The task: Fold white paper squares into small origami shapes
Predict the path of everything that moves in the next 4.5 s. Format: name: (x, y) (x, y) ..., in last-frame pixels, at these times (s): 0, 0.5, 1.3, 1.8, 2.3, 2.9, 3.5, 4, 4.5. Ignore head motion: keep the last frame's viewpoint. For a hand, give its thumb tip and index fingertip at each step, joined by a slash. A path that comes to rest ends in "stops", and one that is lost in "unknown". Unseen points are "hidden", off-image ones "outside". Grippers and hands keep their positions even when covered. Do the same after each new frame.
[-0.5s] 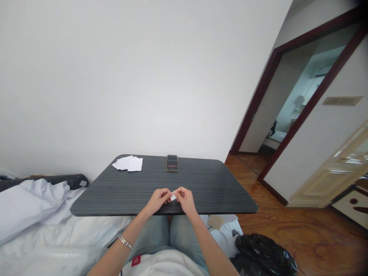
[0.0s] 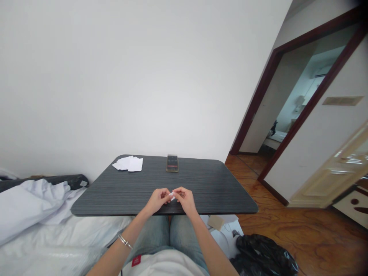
left hand: (173, 195)/(171, 199) (172, 191)/(172, 198) (173, 196)/(172, 201) (173, 195)/(171, 196) (172, 195)/(170, 196) (172, 193)/(171, 194) (173, 195)/(171, 196) (171, 193)/(169, 193) (168, 189)/(166, 190)

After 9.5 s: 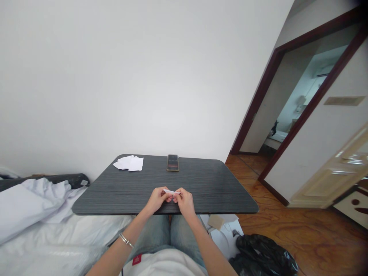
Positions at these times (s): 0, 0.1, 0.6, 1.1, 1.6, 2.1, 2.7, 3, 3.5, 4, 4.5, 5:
left hand: (173, 194)/(172, 197) (173, 194)/(172, 196) (170, 189)/(172, 189) (170, 188)/(172, 188) (170, 189)/(172, 187) (169, 190)/(171, 186) (169, 189)/(170, 189) (170, 191)/(171, 190) (170, 191)/(171, 190) (169, 190)/(170, 187) (170, 191)/(170, 186) (171, 191)/(168, 188)
right hand: (176, 194)/(175, 195) (176, 193)/(175, 195) (175, 192)/(174, 188) (179, 189)/(176, 188) (178, 190)/(177, 186) (177, 191)/(177, 186) (178, 190)/(176, 189) (177, 192)/(176, 190) (177, 193)/(175, 191) (175, 193)/(173, 193) (173, 195)/(173, 193) (175, 193)/(176, 190)

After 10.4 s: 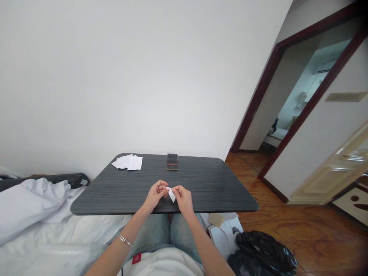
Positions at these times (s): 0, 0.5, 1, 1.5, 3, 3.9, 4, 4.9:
small folded white origami paper: (171, 194) (169, 191) (171, 190) (172, 190) (171, 189) (171, 186) (171, 186) (171, 189)

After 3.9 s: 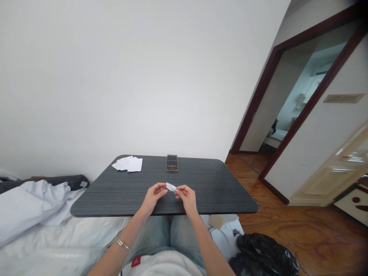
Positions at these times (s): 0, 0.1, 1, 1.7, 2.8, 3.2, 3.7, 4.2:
left hand: (167, 191)/(168, 186) (166, 189)/(167, 185) (166, 189)/(165, 189) (169, 195)/(166, 197) (168, 192)/(169, 190) stops

